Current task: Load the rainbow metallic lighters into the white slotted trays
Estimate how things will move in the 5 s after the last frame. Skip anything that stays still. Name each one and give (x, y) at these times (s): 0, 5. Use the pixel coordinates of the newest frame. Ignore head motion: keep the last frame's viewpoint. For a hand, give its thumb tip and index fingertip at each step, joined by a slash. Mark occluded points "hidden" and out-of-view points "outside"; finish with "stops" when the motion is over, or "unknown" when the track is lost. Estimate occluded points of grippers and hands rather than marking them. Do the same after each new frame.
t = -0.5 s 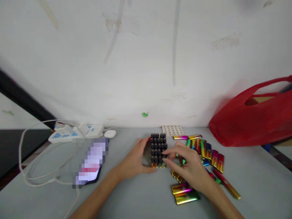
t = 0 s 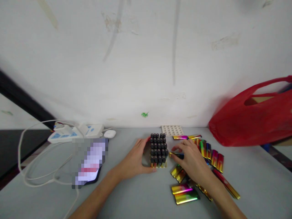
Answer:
left hand: (156, 172)/(153, 136) (77, 198)/(90, 180)
right hand: (172, 153)/(172, 152) (188, 133)/(185, 141)

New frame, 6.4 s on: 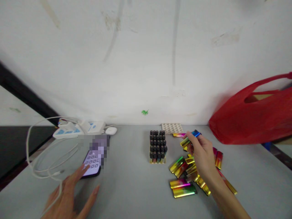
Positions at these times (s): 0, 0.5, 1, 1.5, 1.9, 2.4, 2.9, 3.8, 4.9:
blue and gold metallic lighter: (190, 138) (190, 142) (183, 142) (179, 143) (178, 147) (178, 148) (177, 148) (178, 148) (169, 151)
left hand: (93, 188)/(84, 163) (126, 153)/(123, 134) (138, 132)/(148, 133) (158, 173)/(150, 130) (157, 167)/(150, 129) stops
right hand: (186, 130)/(186, 141) (189, 130)/(186, 144) (184, 131)/(178, 143) (179, 133)/(175, 145) (177, 135)/(178, 154) (174, 140)/(178, 155) (174, 138)/(177, 155) (174, 140)/(178, 155) (170, 143)/(171, 147)

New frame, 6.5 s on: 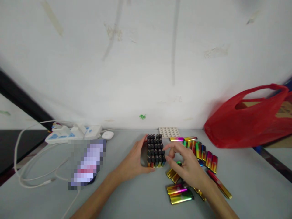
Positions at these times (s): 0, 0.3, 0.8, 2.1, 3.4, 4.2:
white slotted tray filled with lighters: (156, 153) (155, 153) (155, 153) (152, 141) (150, 134) (150, 134)
blue and gold metallic lighter: (163, 161) (163, 161) (163, 161) (158, 147) (156, 140) hidden
left hand: (154, 171)/(149, 135) (154, 171)/(149, 135) (155, 172)/(149, 134) (152, 155)/(142, 129) (148, 145)/(142, 128) (148, 145)/(142, 128)
right hand: (167, 156)/(164, 151) (173, 148)/(169, 146) (174, 146)/(170, 145) (163, 160)/(162, 138) (158, 152)/(160, 132) (160, 134)/(172, 131)

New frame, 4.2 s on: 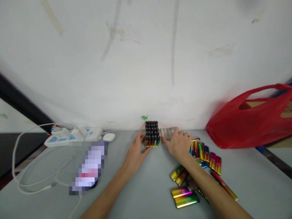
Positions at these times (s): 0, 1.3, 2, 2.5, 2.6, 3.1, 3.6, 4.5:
empty white slotted tray: (171, 133) (161, 164) (154, 169) (151, 176) (151, 179) (151, 180) (151, 179) (159, 179)
green and gold metallic lighter: (177, 173) (177, 173) (177, 173) (177, 173) (177, 173) (177, 173) (175, 170) (178, 149)
left hand: (150, 147)/(144, 129) (144, 147)/(147, 140) (155, 149)/(152, 148) (159, 156)/(159, 158) (159, 158)/(160, 160) (157, 160)/(157, 162) (154, 156)/(154, 161) (151, 158)/(153, 157)
right hand: (162, 136)/(175, 132) (168, 188)/(166, 146) (163, 193)/(160, 149) (167, 164)/(165, 164) (168, 165)/(168, 166) (172, 188)/(172, 178) (167, 181)/(171, 173) (180, 140)/(179, 142)

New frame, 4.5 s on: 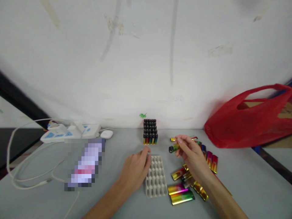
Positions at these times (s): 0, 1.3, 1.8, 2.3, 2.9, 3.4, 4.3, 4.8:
green and gold metallic lighter: (176, 147) (184, 147) (180, 147) (179, 148) stops
left hand: (149, 156)/(150, 155) (156, 162)/(150, 160) stops
right hand: (178, 138)/(176, 140) (182, 145)/(184, 149) (178, 144)/(174, 146) (178, 144)/(173, 147) (181, 138)/(178, 153) (182, 137)/(181, 157) (179, 139)/(178, 157) (179, 139)/(177, 157)

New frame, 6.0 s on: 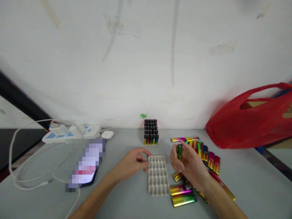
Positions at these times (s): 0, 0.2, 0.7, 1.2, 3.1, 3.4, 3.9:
green and gold metallic lighter: (179, 151) (179, 152) (175, 157) (173, 159) hidden (170, 155) (155, 158)
right hand: (178, 141)/(177, 158) (178, 141)/(179, 160) (170, 148)/(177, 166) (169, 151)/(175, 167) unknown

